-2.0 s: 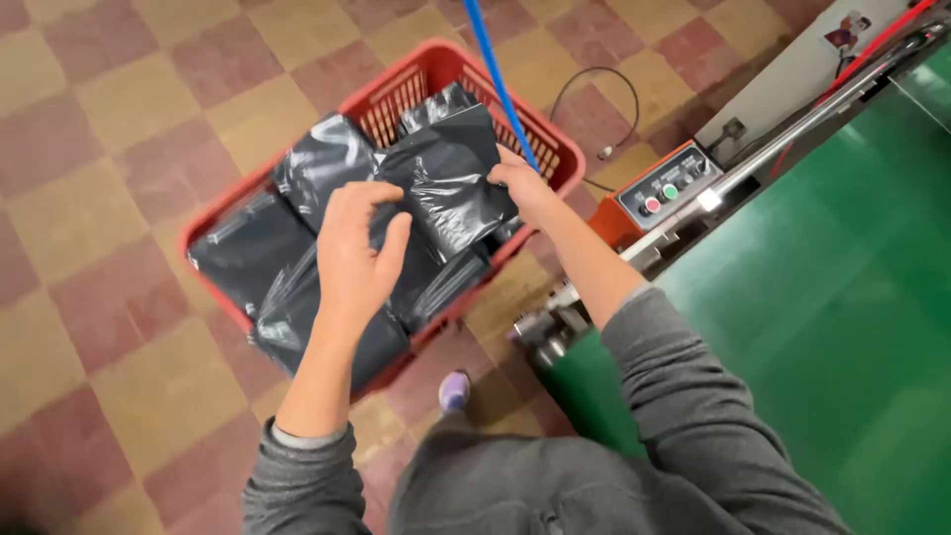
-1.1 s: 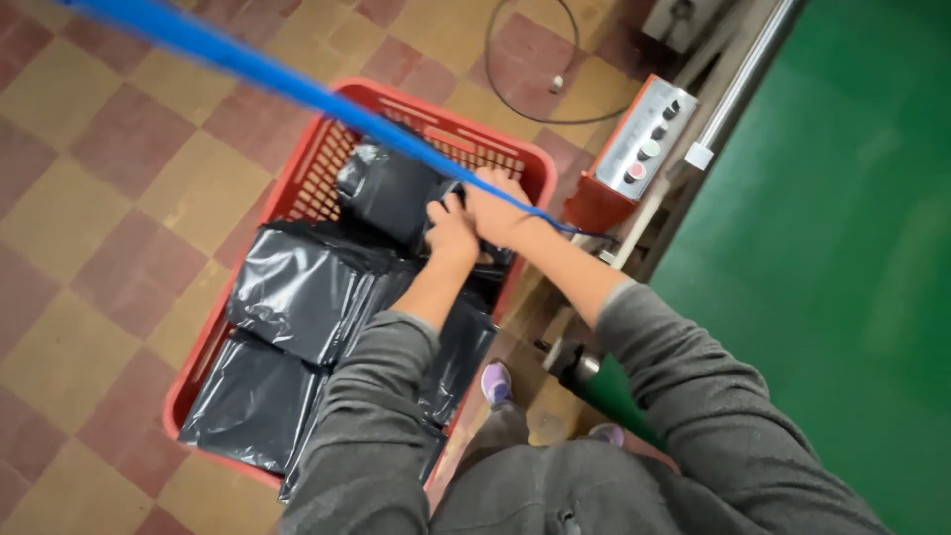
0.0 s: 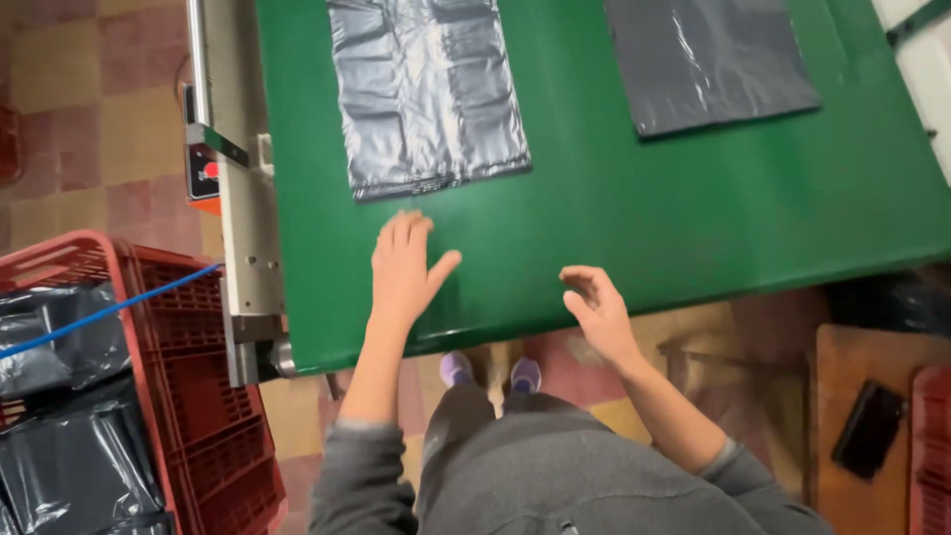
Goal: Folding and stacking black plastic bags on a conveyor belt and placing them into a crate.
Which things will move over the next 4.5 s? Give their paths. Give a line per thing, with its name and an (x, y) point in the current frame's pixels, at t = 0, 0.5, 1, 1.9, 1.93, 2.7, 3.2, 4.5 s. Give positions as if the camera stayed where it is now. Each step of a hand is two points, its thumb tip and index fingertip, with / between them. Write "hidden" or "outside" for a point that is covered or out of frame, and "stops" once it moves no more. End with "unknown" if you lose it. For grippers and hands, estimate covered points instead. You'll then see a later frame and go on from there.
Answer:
glossy black plastic bag: (426, 82) (429, 202) (449, 212) (428, 179) (426, 179) (427, 175) (436, 208) (501, 283)
left hand: (456, 255)/(428, 222) (492, 331)/(457, 261) (479, 359)/(485, 342) (319, 120)/(312, 117) (319, 117)/(313, 114) (366, 146)/(392, 146) (295, 207)/(333, 192) (631, 355)/(646, 319)
right hand: (567, 295)/(567, 273) (572, 295)/(567, 285) (554, 323)/(586, 322) (544, 59)/(520, 95) (529, 55)/(507, 91) (463, 79)/(458, 54) (510, 225)/(500, 222) (670, 388)/(680, 339)

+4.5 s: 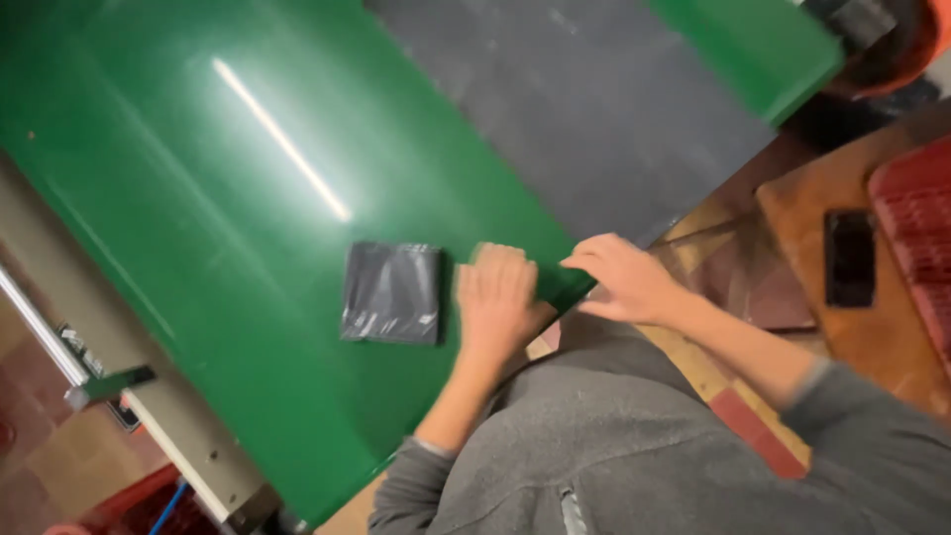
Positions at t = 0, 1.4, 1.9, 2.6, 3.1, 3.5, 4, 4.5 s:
glossy black plastic bag: (392, 293) (392, 293) (392, 293) (392, 293) (392, 293) (392, 293) (392, 293) (517, 300)
matte black plastic bag: (572, 89) (567, 108) (586, 123) (639, 157) (647, 148) (681, 155) (505, 271) (504, 290)
left hand: (538, 299)/(526, 264) (458, 86)/(433, 83) (458, 197)/(500, 157) (642, 233)/(625, 232) (614, 140)/(588, 151) (648, 171)/(621, 176) (474, 266)/(451, 271) (484, 282)/(456, 282)
right hand: (582, 307)/(566, 263) (539, 21)/outside (648, 91)/(637, 84) (666, 221)/(649, 206) (682, 160)/(666, 151) (696, 162)/(694, 138) (533, 267)/(530, 241) (524, 289)/(513, 249)

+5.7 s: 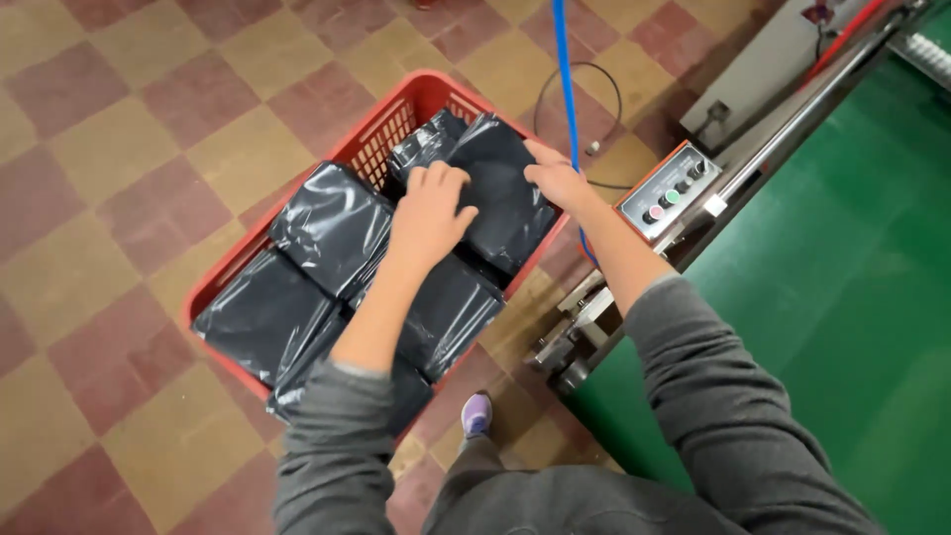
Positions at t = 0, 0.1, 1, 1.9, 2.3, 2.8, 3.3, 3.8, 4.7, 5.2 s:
matte black plastic bag: (498, 190) (497, 208) (684, 140) stops
glossy black plastic bag: hidden hidden outside (866, 462) (915, 518) (894, 447) (856, 400) (864, 393) (880, 446) (863, 473)
left hand: (474, 216)/(465, 184) (487, 230)/(479, 191) (705, 415)/(685, 402) (719, 524)/(774, 528) outside (944, 388)/(936, 379) (918, 308)/(914, 293) (919, 306)/(921, 293) (849, 315)/(843, 351) (833, 462)/(883, 438)
right hand: (530, 170)/(529, 138) (524, 186)/(514, 159) (716, 498)/(749, 484) outside outside (942, 526)/outside outside outside (911, 514)/(914, 511) (859, 453)/(912, 455)

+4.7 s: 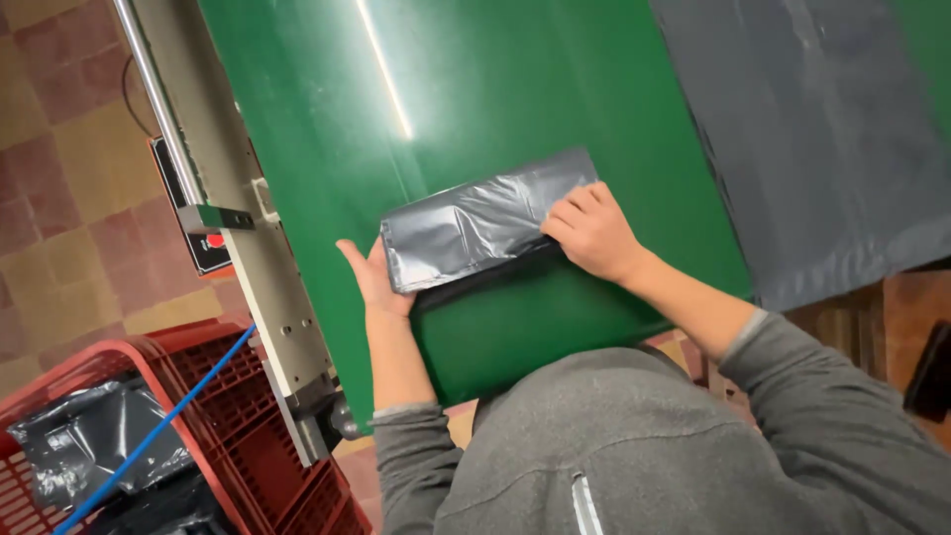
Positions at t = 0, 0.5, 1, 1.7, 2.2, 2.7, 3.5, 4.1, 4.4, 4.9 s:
glossy black plastic bag: (490, 223) (527, 230) (579, 257) (645, 282) (650, 348) stops
matte black plastic bag: (802, 141) (802, 141) (802, 141) (802, 141) (769, 157) (749, 179) (772, 176) (817, 210) (841, 233) (875, 240)
left hand: (339, 243)/(404, 214) (522, 251)/(493, 203) (555, 314)/(541, 310) (696, 314)/(683, 279) (920, 385)/outside (801, 152)/(791, 146) outside/(912, 154) (895, 304)/(849, 260) (881, 342)/(874, 333) (938, 237)/(906, 240)
right hand: (556, 229)/(549, 229) (498, 245)/(506, 187) (584, 330)/(567, 306) (759, 370)/(736, 367) (937, 382)/(929, 359) outside outside outside (948, 354)/(939, 317) outside

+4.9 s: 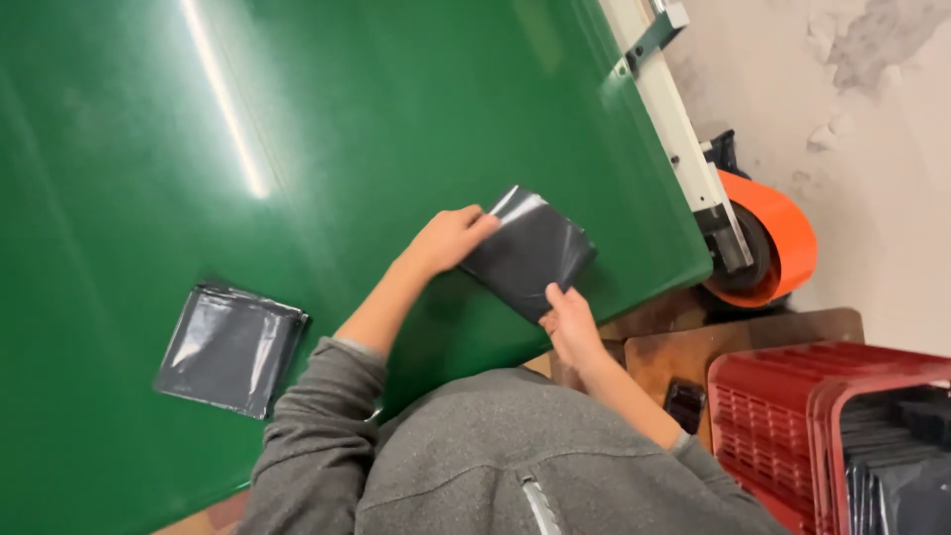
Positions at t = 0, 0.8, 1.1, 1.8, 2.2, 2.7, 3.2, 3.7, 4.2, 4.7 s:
glossy black plastic bag: (230, 349) (230, 349) (336, 356) (322, 413) hidden hidden hidden hidden hidden hidden
matte black plastic bag: (528, 253) (345, 333) (340, 331) (327, 383) outside outside outside stops
left hand: (488, 219)/(489, 229) (294, 337)/(271, 323) (304, 310)/(282, 305) (309, 357)/(280, 346) outside outside outside outside outside outside/(30, 533)
right hand: (557, 294)/(553, 299) (380, 358)/(385, 319) (358, 357)/(377, 311) (334, 398)/(318, 350) (106, 532)/(78, 520) outside outside outside outside (256, 449)/(257, 435)

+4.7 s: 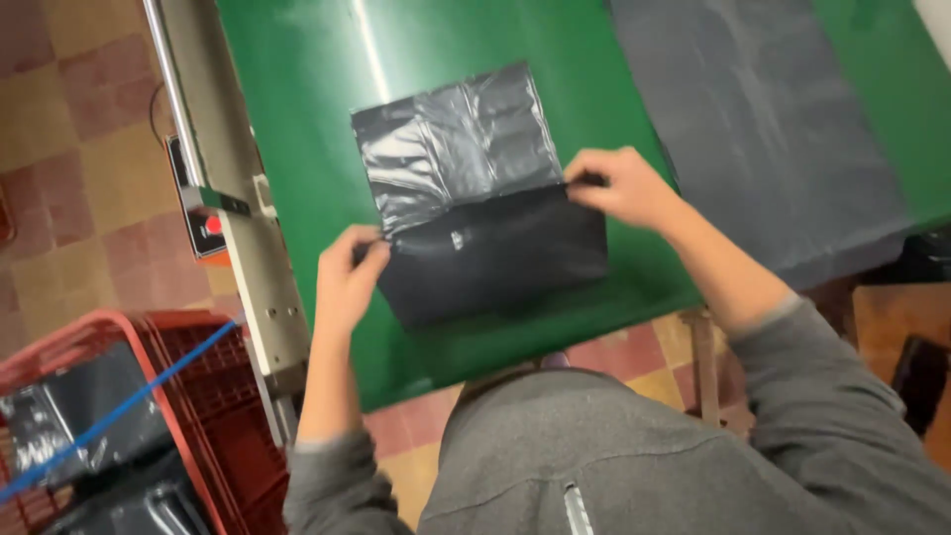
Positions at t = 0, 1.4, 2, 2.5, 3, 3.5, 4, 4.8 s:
glossy black plastic bag: (478, 208) (454, 208) (528, 283) (553, 266) (620, 299) stops
matte black plastic bag: (758, 126) (758, 126) (758, 126) (758, 126) outside outside (907, 175) (948, 183)
left hand: (385, 247)/(380, 241) (357, 232)/(362, 209) (493, 242)/(509, 277) (517, 261)/(493, 245) (770, 353)/(802, 330) (815, 393)/(854, 379) (704, 154)/(687, 156) (766, 195)/(763, 180)
right hand: (573, 195)/(573, 182) (542, 236)/(532, 228) (543, 346)/(515, 329) (611, 332)/(589, 331) (779, 377)/(774, 343) outside (888, 109)/(911, 71) (870, 124)/(869, 97)

